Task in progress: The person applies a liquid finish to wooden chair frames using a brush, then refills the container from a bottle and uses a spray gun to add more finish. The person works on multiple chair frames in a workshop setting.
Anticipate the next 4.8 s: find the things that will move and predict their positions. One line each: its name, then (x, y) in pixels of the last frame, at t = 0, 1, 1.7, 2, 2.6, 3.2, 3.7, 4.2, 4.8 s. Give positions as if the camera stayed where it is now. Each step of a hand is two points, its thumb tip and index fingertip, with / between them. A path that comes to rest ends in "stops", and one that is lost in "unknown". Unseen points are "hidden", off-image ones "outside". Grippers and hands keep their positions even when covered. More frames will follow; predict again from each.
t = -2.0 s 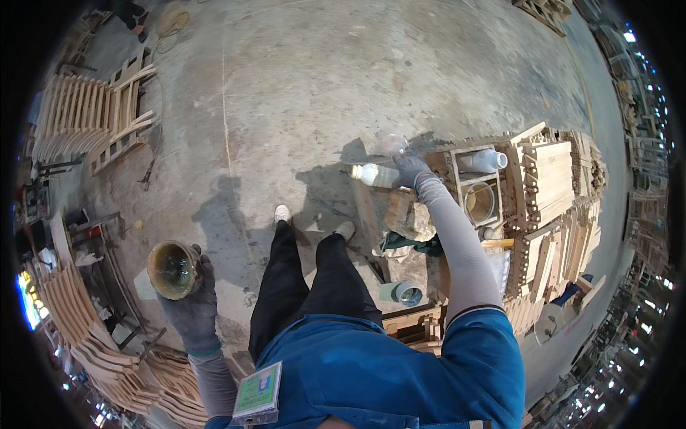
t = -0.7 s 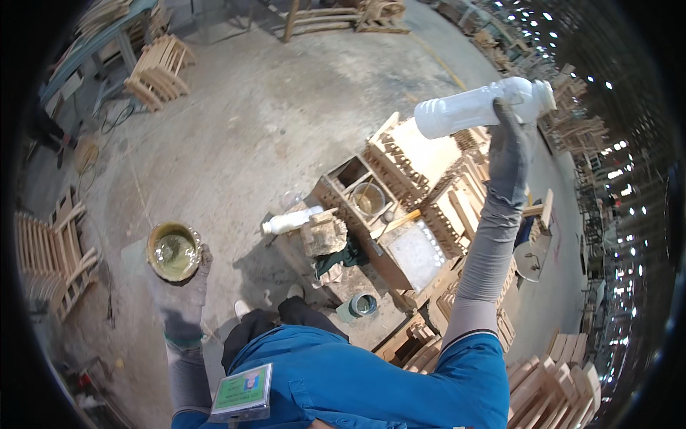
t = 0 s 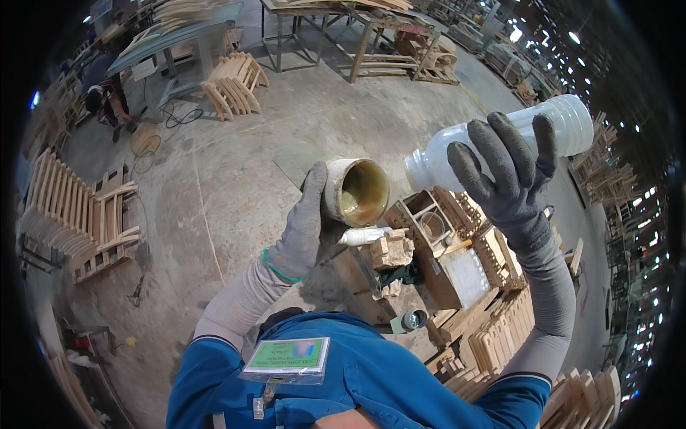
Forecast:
stained mixing cup with flat base tab: (355, 192) (304, 205) (308, 206) (314, 204) (301, 218) (308, 216) (296, 220) (280, 235) (293, 222)
white translucent plastic bottle: (499, 142) (445, 109) (440, 106) (442, 105) (449, 117) (431, 156) (394, 203) (383, 237) (367, 233)
left hand: (318, 164)/(360, 164) (266, 180)/(321, 177) (267, 172)/(315, 167) (272, 173)/(322, 166) (260, 200)/(305, 173) (260, 181)/(313, 174) (258, 194)/(308, 187) (246, 198)/(299, 215) (262, 198)/(297, 203)
right hand: (471, 153)/(459, 152) (396, 137)/(378, 141) (410, 129)/(374, 144) (413, 125)/(378, 139) (409, 133)/(388, 141) (417, 161)/(405, 141) (385, 224)/(383, 176) (368, 244)/(356, 221) (371, 258)/(362, 206)

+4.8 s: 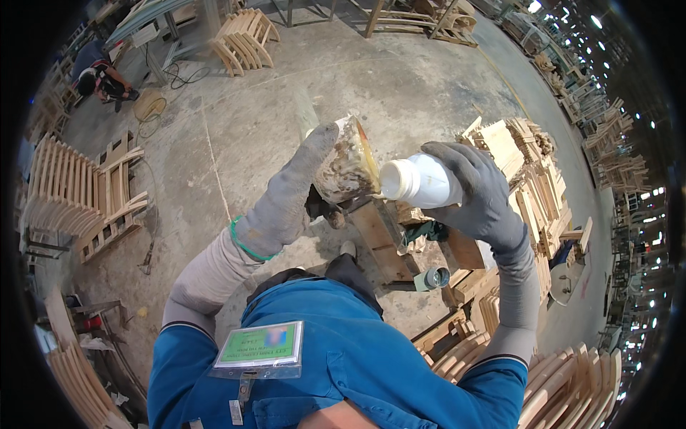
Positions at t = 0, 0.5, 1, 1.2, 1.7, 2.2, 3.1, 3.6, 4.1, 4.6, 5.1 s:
stained mixing cup with flat base tab: (347, 164) (375, 122) (331, 112) (317, 109) (272, 129) (220, 246) (219, 310) (215, 412) (200, 416) (192, 407) (192, 423)
white translucent plastic bottle: (427, 180) (483, 133) (460, 151) (446, 158) (451, 156) (451, 156) (451, 156) hidden hidden hidden hidden
ribbed plastic bottle of amber liquid with tape label: (390, 189) (390, 189) (390, 189) (390, 189) (387, 190) (381, 196) (350, 88) (99, 367) hidden hidden hidden
left hand: (315, 135)/(348, 144) (344, 101)/(374, 108) (358, 139)/(307, 98) (335, 119)/(293, 98) (252, 132)/(266, 111) (188, 297)/(204, 226) (191, 357)/(197, 283) outside/(188, 401) outside/(171, 408) (186, 428)/(166, 403) outside/(163, 416)
right hand: (430, 207)/(429, 149) (480, 144)/(490, 114) (458, 148)/(474, 143) (446, 162)/(465, 152) (398, 186)/(398, 174) (389, 203)/(383, 191) (395, 128)/(350, 75) unknown

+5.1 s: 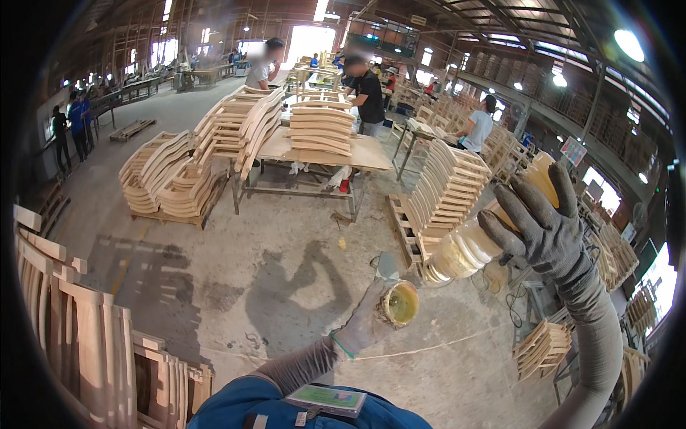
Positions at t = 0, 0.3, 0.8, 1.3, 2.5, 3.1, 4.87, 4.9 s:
ribbed plastic bottle of amber liquid with tape label: (493, 224) (489, 222) (492, 223) (500, 231) (501, 236) (500, 234) hidden hidden
left hand: (383, 284)/(407, 283) (380, 281)/(402, 284) (380, 279)/(406, 284) (389, 279)/(414, 284) (389, 283)/(416, 290) (390, 286)/(413, 290) (383, 306)/(407, 298) (383, 306)/(407, 298)
right hand: (511, 226)/(487, 214) (509, 218)/(482, 208) (518, 223)/(484, 211) (520, 235)/(494, 220) (522, 239)/(496, 223) (524, 239)/(494, 223) unknown

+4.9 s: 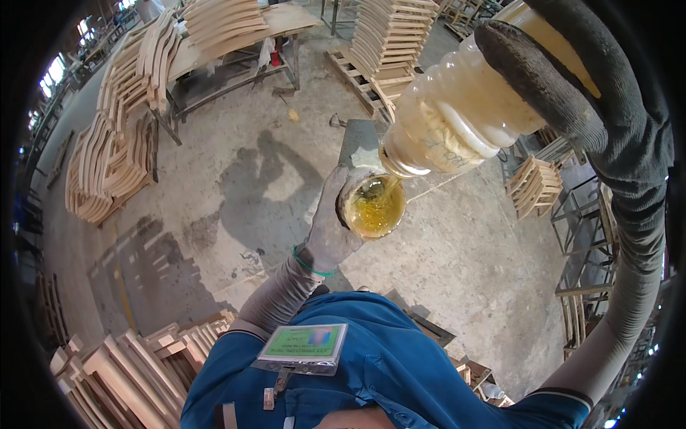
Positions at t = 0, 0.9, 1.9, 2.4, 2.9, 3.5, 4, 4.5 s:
stained mixing cup with flat base tab: (372, 205) (359, 203) (352, 198) (370, 205) (423, 232) (484, 258) (499, 283) (468, 278)
ribbed plastic bottle of amber liquid with tape label: hidden hidden (447, 167) (426, 204) (526, 220) (533, 277) (545, 318) (522, 372)
left hand: (341, 198)/(375, 171) (317, 172)/(362, 168) (311, 172)/(360, 161) (335, 181)/(368, 175) (389, 195)/(431, 201) (463, 228)/(494, 230) (502, 298)/(509, 269) (467, 259)/(480, 262)

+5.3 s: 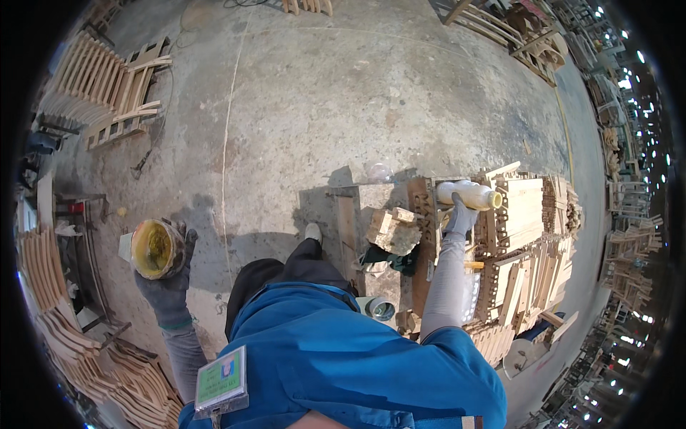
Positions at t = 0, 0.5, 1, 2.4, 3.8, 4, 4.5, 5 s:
stained mixing cup with flat base tab: (158, 249) (112, 276) (91, 345) (56, 302) (99, 195) (108, 193) (120, 196) (122, 198)
ribbed plastic bottle of amber liquid with tape label: (472, 195) (417, 204) hidden hidden hidden hidden hidden hidden
left hand: (136, 254)/(151, 223) (105, 284)/(112, 256) (98, 350)/(91, 333) (65, 305)/(66, 301) (103, 210)/(105, 207) (114, 207)/(115, 205) (130, 204)/(130, 203) (128, 208)/(129, 210)
right hand: (457, 191)/(474, 189) (312, 196)/(304, 158) (116, 228)/(119, 223) (78, 232)/(82, 228) (139, 168)/(139, 161) (144, 164)/(141, 159) (146, 168)/(141, 160) (135, 177)/(137, 176)

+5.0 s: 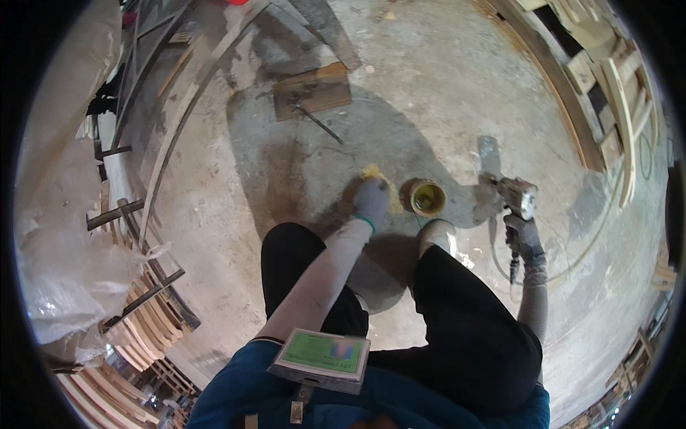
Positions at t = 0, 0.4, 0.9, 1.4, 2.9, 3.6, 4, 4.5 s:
metal pneumatic drill with air hose: (518, 201) (516, 200) (515, 201) (514, 202) (477, 285) (453, 266) (453, 269) (442, 274)
metal mixing rod bit: (318, 123) (304, 117) (358, 155) (425, 209) (438, 207) (426, 204) (430, 207) (421, 210)
left hand: (387, 187)/(379, 185) (323, 125)/(317, 134) (349, 174)/(355, 175) (403, 226)/(400, 222) (439, 211)/(451, 214) (431, 211)/(442, 213) (435, 212)/(449, 221) (431, 225)/(438, 222)
right hand: (507, 219)/(509, 221) (505, 214)/(507, 214) (501, 217)/(505, 214) (498, 217)/(504, 218) (469, 309)/(481, 269) (451, 294)/(470, 274) (454, 297)/(472, 275) (447, 297)/(467, 279)

